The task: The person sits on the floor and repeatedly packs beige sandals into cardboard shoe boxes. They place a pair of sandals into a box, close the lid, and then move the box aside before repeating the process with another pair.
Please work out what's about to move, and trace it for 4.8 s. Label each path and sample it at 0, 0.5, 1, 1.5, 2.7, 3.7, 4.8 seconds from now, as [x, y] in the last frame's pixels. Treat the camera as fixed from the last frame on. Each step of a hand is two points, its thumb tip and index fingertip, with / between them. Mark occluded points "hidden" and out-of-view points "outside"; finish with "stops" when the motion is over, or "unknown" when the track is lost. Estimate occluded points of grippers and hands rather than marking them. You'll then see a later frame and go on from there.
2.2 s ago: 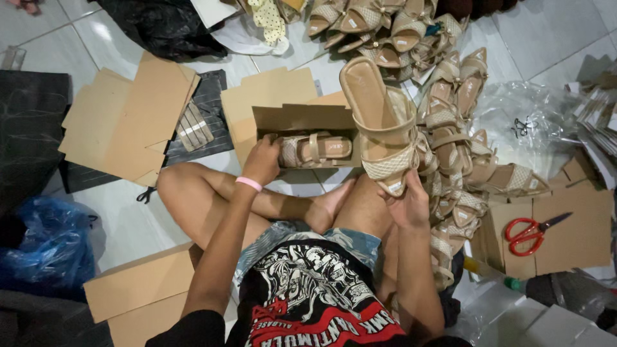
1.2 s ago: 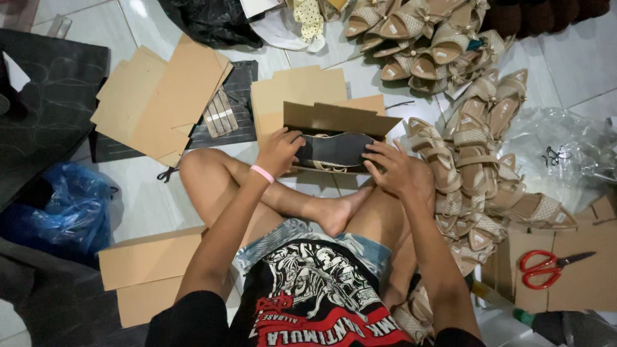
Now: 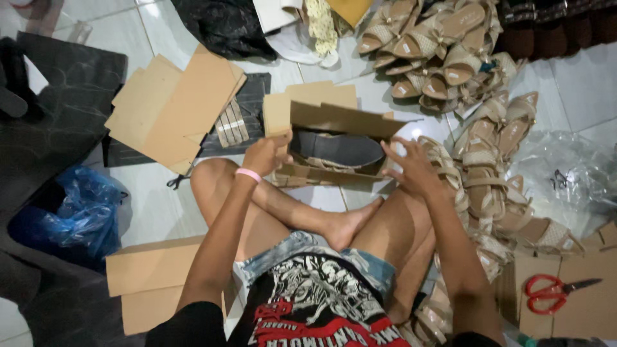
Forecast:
brown cardboard shoe box: [337, 145] [337, 143] [338, 146] [333, 144] [340, 148] [340, 147] [203, 226]
left hand: [288, 160]/[290, 139] [291, 158]/[292, 135] [303, 164]/[293, 135] [302, 152]/[296, 129] [316, 167]/[319, 161] [306, 174]/[316, 161] [204, 239]/[175, 238]
right hand: [385, 173]/[385, 144] [378, 174]/[371, 151] [366, 167]/[369, 145] [321, 114]/[319, 85] [369, 174]/[352, 156] [367, 174]/[352, 167] [277, 229]/[264, 176]

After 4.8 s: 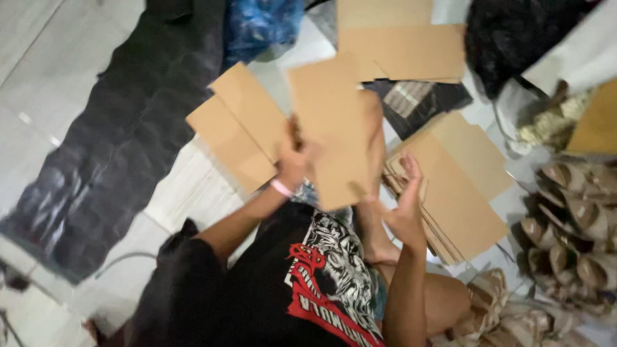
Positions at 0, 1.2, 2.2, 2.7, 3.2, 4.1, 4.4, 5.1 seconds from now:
brown cardboard shoe box: [330, 130] [247, 106] stops
brown cardboard shoe box: [453, 188] [460, 183] [481, 195] [487, 199] [474, 215] [468, 217] [465, 218] [462, 215]
left hand: [312, 137]/[294, 110] [403, 167]/[414, 167] [440, 209]/[454, 214] [446, 219]/[453, 222] [408, 203]/[447, 170] [429, 182]/[448, 175] [427, 185]/[456, 173] [453, 159]/[456, 145]
right hand: [367, 196]/[409, 157] [343, 235]/[343, 230] [424, 242]/[434, 233] [423, 234]/[429, 229] [437, 239]/[454, 241] [465, 242]/[478, 238] [455, 237]/[462, 233] [469, 240]/[486, 247]

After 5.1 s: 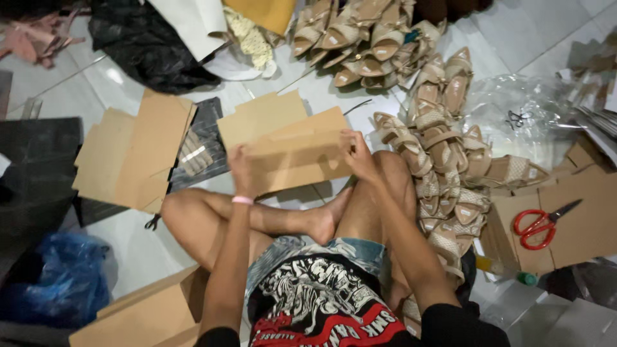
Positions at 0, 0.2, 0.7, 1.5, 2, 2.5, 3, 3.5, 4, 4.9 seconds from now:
beige woven sandal: hidden hidden hidden [362, 192] [337, 231] [316, 217] [304, 209] [306, 200] [299, 190] [299, 161]
beige woven sandal: hidden hidden hidden [378, 197] [375, 222] [370, 204] [366, 191] [367, 194] [366, 191] [418, 174]
left hand: [247, 145]/[239, 135] [237, 130]/[237, 116] [214, 163]/[210, 158] [310, 209]/[282, 172] [289, 232]/[307, 216] [275, 218]/[295, 201] [257, 217]/[281, 193] [270, 198]/[278, 182] [240, 177]/[270, 200] [263, 168]/[264, 155]
right hand: [329, 145]/[341, 131] [334, 168]/[336, 149] [400, 157]/[412, 142] [393, 211]/[396, 188] [411, 240]/[399, 213] [421, 212]/[405, 194] [422, 195]/[407, 178] [397, 192]/[386, 177] [396, 180]/[393, 191] [446, 183]/[437, 181]

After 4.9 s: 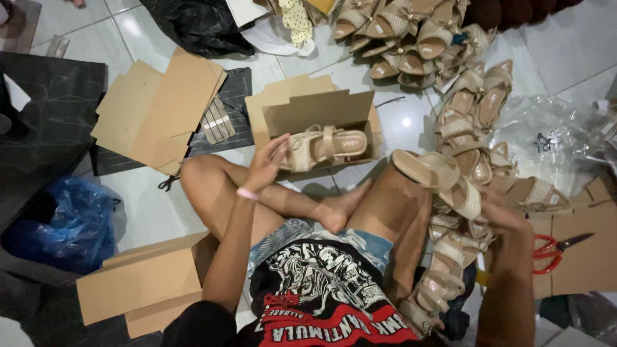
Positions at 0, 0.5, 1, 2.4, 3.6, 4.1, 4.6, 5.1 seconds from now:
beige woven sandal: [439, 180] [376, 170] [326, 148] [316, 132] [316, 132] hidden hidden hidden
left hand: [286, 148]/[289, 135] [302, 143]/[314, 136] [298, 162]/[295, 147] [275, 143]/[274, 111] [290, 141]/[275, 112] [284, 145]/[283, 119] [306, 161]/[308, 141] [296, 153]/[298, 144]
right hand: [464, 194]/[454, 191] [415, 178]/[404, 163] [360, 155]/[349, 143] [363, 148]/[355, 125] [298, 86]/[298, 47] [335, 153]/[319, 132] [345, 158]/[326, 141] [340, 154]/[333, 123]

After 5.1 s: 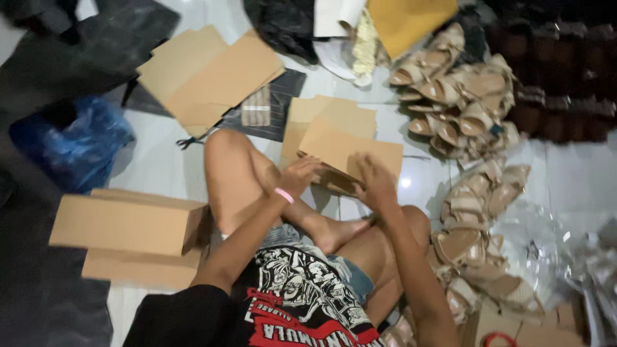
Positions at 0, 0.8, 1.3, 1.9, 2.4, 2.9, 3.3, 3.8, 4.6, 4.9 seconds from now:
brown cardboard shoe box: [351, 154] [85, 302] [124, 268] stops
brown cardboard shoe box: hidden [334, 152] [334, 152] [345, 148] [340, 175] [349, 174] [347, 178] [347, 177] [352, 181] [353, 182]
left hand: [318, 166]/[324, 158] [100, 322]/[94, 305] [86, 300]/[60, 297] [316, 177]/[327, 170] [309, 146]/[304, 131] [312, 170]/[325, 168] [319, 166]/[325, 160] [326, 167]/[322, 154] [327, 182]/[333, 161] [323, 187]/[334, 155]
right hand: [355, 184]/[363, 153] [207, 223]/[199, 182] [289, 196]/[284, 186] [319, 218]/[322, 206] [351, 190]/[362, 196] [384, 188]/[389, 178] [369, 190]/[371, 185] [370, 185]/[388, 171] [371, 193]/[399, 164] [379, 194]/[401, 169]

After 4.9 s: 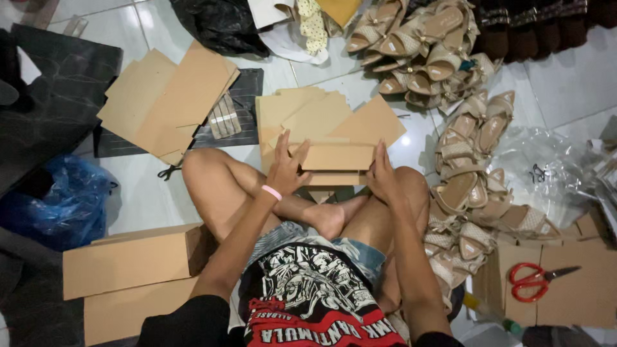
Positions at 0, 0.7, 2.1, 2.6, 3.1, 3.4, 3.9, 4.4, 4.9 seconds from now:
brown cardboard shoe box: [337, 162] [337, 150] [343, 139] [335, 133] [342, 146] [331, 143] [329, 141] [330, 142] [363, 118]
bunch of flat cardboard box blanks: [355, 123] [355, 123] [355, 123] [342, 152] [341, 150] [330, 146] [327, 145] [328, 146] [354, 110]
left hand: [311, 175]/[310, 142] [300, 174]/[286, 131] [282, 166]/[278, 147] [308, 167]/[280, 154] [313, 169]/[302, 163] [290, 153]/[266, 140] [290, 154]/[275, 147] [292, 154]/[278, 148] [333, 167]/[326, 147]
right hand: [367, 165]/[382, 134] [379, 153]/[381, 142] [383, 149]/[387, 142] [394, 117]/[419, 108] [389, 139]/[411, 125] [370, 142]/[385, 164] [369, 145]/[388, 145] [373, 145]/[390, 143] [386, 138]/[382, 136]

